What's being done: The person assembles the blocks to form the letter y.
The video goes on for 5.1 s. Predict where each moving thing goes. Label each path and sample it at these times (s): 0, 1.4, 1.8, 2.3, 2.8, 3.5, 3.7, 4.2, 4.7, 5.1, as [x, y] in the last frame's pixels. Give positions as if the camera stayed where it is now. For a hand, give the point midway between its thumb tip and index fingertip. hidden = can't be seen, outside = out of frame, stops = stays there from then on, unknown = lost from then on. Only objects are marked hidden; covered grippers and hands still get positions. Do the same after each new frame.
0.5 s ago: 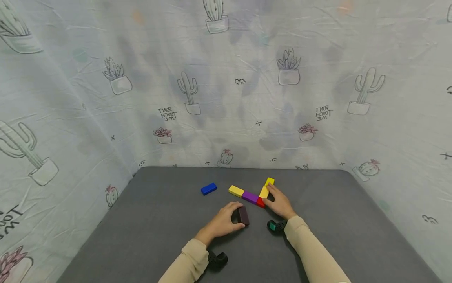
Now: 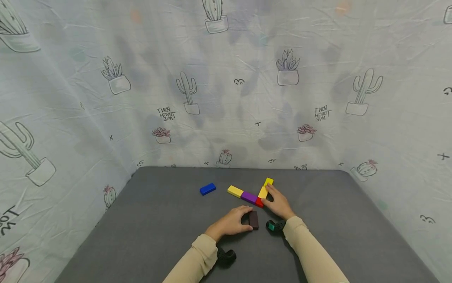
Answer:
blue block: [208, 189] [208, 189] [208, 189] [208, 189] [208, 189] [208, 189] [211, 189] [213, 187] [204, 188] [196, 189]
left hand: [252, 220] [253, 214] [252, 214] [253, 214] [245, 213] [220, 195] [215, 190] [215, 188] [206, 189] [198, 190]
right hand: [262, 193] [262, 193] [263, 193] [258, 202] stops

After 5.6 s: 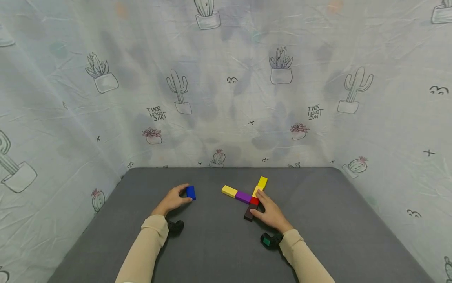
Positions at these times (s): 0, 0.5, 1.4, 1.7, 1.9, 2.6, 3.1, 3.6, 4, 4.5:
blue block: [191, 193] [191, 192] [189, 192] [196, 193] [201, 193] [229, 203] [241, 220] [243, 226] stops
left hand: [187, 193] [187, 194] [187, 193] [193, 193] [198, 193] [227, 203] [241, 219] [242, 225] stops

